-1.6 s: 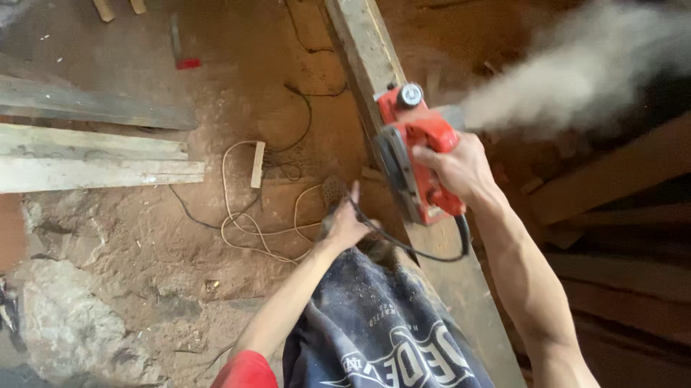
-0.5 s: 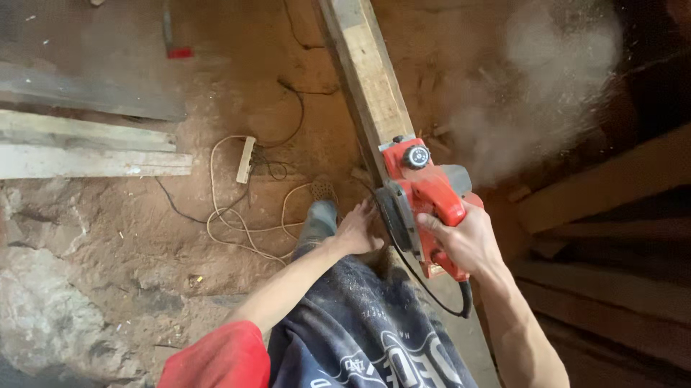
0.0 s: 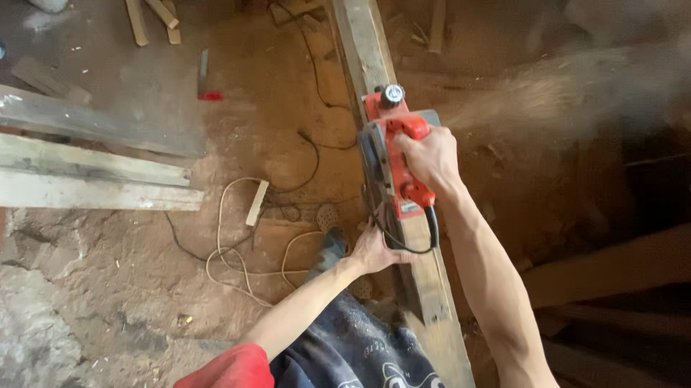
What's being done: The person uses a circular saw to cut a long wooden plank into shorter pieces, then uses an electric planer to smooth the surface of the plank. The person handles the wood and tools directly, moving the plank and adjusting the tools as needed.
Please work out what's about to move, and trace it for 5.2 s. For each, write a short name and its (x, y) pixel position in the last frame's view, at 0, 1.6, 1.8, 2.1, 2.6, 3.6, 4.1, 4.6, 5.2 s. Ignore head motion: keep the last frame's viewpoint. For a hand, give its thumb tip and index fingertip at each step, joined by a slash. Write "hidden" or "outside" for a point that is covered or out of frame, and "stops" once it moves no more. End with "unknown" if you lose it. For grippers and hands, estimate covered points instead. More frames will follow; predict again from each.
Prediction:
red electric hand planer: (397, 151) hidden (404, 184) (442, 290) (449, 325) outside outside (391, 68) outside
long wooden plank: (369, 65) (404, 208) (417, 264) (404, 189) (406, 190) (371, 57) outside outside (367, 21)
left hand: (415, 260)/(402, 205) (388, 261)/(380, 206) (375, 262)/(380, 216) (372, 284)/(376, 240) (375, 299)/(373, 248) (385, 89)/(373, 75) (384, 76)/(354, 55) (362, 169)/(364, 134) (353, 94)/(356, 56)

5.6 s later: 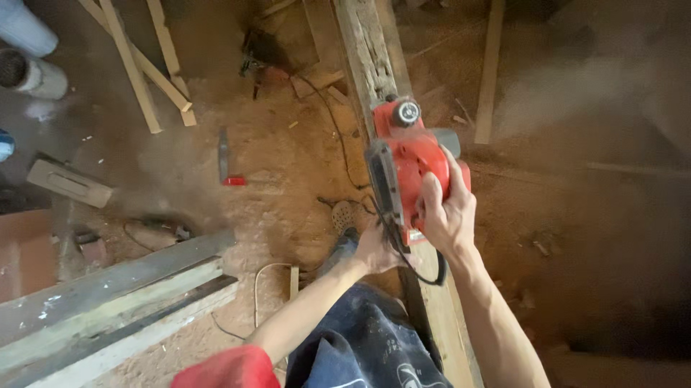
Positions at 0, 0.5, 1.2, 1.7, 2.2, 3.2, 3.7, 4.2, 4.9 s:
red electric hand planer: (415, 172) (391, 93) (436, 271) (426, 234) (364, 13) (399, 146) (458, 355) (409, 191) outside
long wooden plank: (426, 264) (416, 224) (395, 153) (439, 296) (402, 170) (419, 250) (413, 208) (430, 274) (400, 146)
left hand: (419, 262)/(416, 222) (423, 265)/(389, 200) (394, 299)/(395, 254) (416, 307)/(409, 249) (422, 178)/(407, 163) (399, 275)/(388, 220) (398, 327)/(396, 279) (431, 296)/(409, 236) (429, 171)/(375, 140)
right hand: (428, 173)/(440, 146) (405, 80)/(416, 58) (452, 280)/(454, 245) (443, 232)/(441, 204) outside (416, 135)/(417, 108) outside/(487, 347) (425, 180)/(420, 159) outside

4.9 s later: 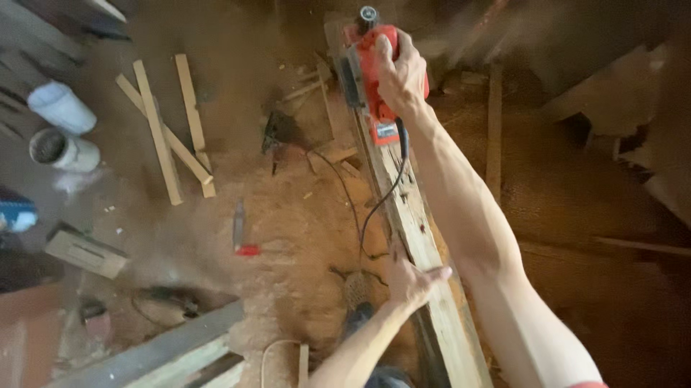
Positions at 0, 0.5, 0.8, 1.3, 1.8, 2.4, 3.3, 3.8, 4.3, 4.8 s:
red electric hand planer: (378, 75) (390, 115) (420, 224) outside (454, 329) outside outside outside outside outside
long wooden plank: (419, 242) (433, 287) outside (461, 378) outside outside outside outside outside outside
left hand: (450, 270)/(394, 235) (444, 266)/(407, 253) (447, 358)/(417, 303) outside/(438, 386) outside outside outside outside outside outside
right hand: (382, 41)/(388, 32) (396, 90)/(398, 68) (432, 211)/(435, 185) outside (474, 327)/(469, 291) outside outside outside/(493, 382) outside outside

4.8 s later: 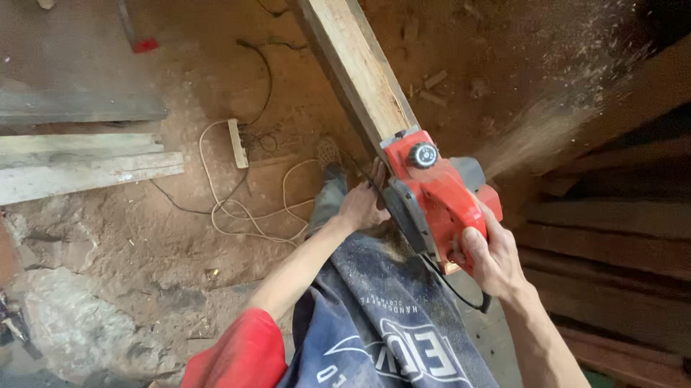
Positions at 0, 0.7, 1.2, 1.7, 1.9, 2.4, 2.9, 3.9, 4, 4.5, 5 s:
red electric hand planer: (435, 199) (340, 12) (395, 114) (517, 207) (509, 206) (431, 187) (426, 189) (427, 185) (428, 185) (432, 197) (490, 221)
long wooden plank: (362, 75) (378, 105) (336, 3) (337, 40) (312, 14) (236, 77) outside (236, 108) (243, 117) (275, 174) (313, 155)
left hand: (391, 211)/(379, 159) (382, 212)/(386, 164) (353, 198)/(348, 188) (380, 147)/(416, 156) (378, 144)/(411, 139) (318, 168)/(362, 179) (245, 109)/(345, 119) (326, 205)/(293, 197) (339, 210)/(309, 197) (375, 195)/(337, 187) (421, 176)/(385, 167)
right hand: (468, 226)/(460, 192) outside (404, 86)/(377, 95) (530, 197)/(519, 214) (514, 189)/(504, 200) (425, 169)/(421, 179) (415, 170)/(416, 177) (421, 178)/(423, 185) (423, 177)/(423, 184) (443, 185)/(433, 185) (505, 219)/(498, 233)

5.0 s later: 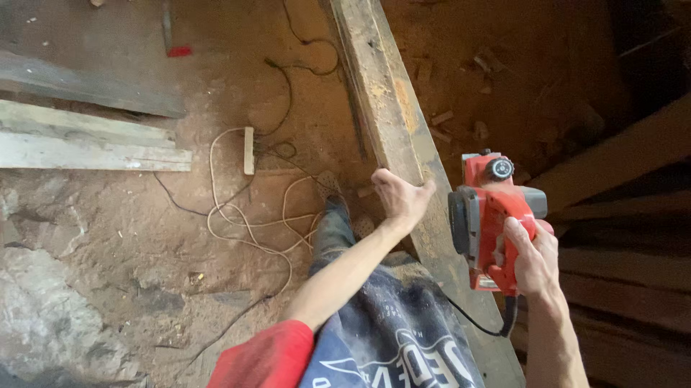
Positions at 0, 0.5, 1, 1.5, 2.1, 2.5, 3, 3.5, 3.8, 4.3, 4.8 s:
red electric hand planer: (494, 223) (449, 221) (393, 125) (367, 29) (417, 196) (374, 54) outside outside (372, 37) (371, 42) outside
long wooden plank: (373, 81) (388, 86) outside (354, 18) (354, 18) outside outside outside outside outside outside
left hand: (429, 183)/(396, 171) (360, 146)/(366, 139) (347, 141)/(367, 145) (363, 172)/(358, 165) (358, 192)/(341, 197) (379, 174)/(367, 126) (382, 45)/(347, 26) (374, 72)/(352, 48) (369, 172)/(370, 122) (367, 152)/(373, 112) outside
right hand: (509, 221)/(501, 236) (468, 242)/(456, 231) (384, 131)/(388, 131) outside (425, 218)/(443, 188) (371, 46)/(390, 20) outside outside (381, 38)/(398, 6) (374, 37)/(393, 13) outside

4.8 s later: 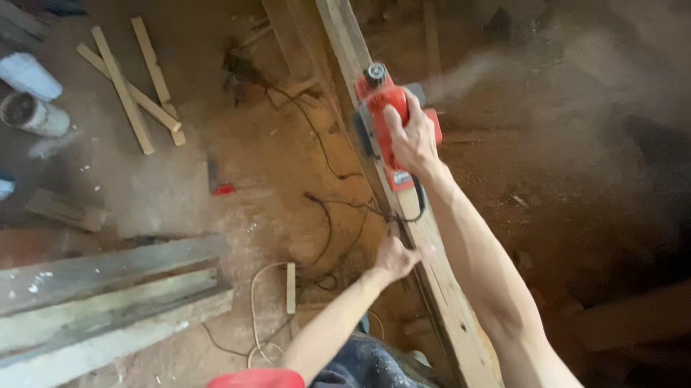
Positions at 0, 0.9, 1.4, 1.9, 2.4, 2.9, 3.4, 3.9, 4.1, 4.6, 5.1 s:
red electric hand planer: (389, 127) (430, 229) (381, 64) (389, 87) (420, 200) (360, 34) (420, 186) (400, 142) (376, 70) outside outside
long wooden plank: (416, 216) (387, 147) (402, 176) (410, 195) (384, 140) (391, 150) (377, 110) (377, 110) (397, 147) (367, 78) (371, 95)
left hand: (434, 251)/(403, 211) (423, 305)/(423, 255) (411, 197)/(378, 167) (380, 213)/(376, 211) (364, 165)/(364, 136) (366, 170)/(370, 146) (359, 237)/(350, 227) (386, 207)/(371, 194) (397, 157)/(381, 127) (394, 113)/(352, 103) (383, 119)/(365, 104)
right hand: (389, 111)/(401, 92) (440, 236)/(452, 208) (381, 44)/(392, 30) (391, 87)/(396, 61) (430, 218)/(442, 195) outside (430, 201)/(438, 178) (404, 141)/(416, 120) (378, 55)/(385, 49) outside outside

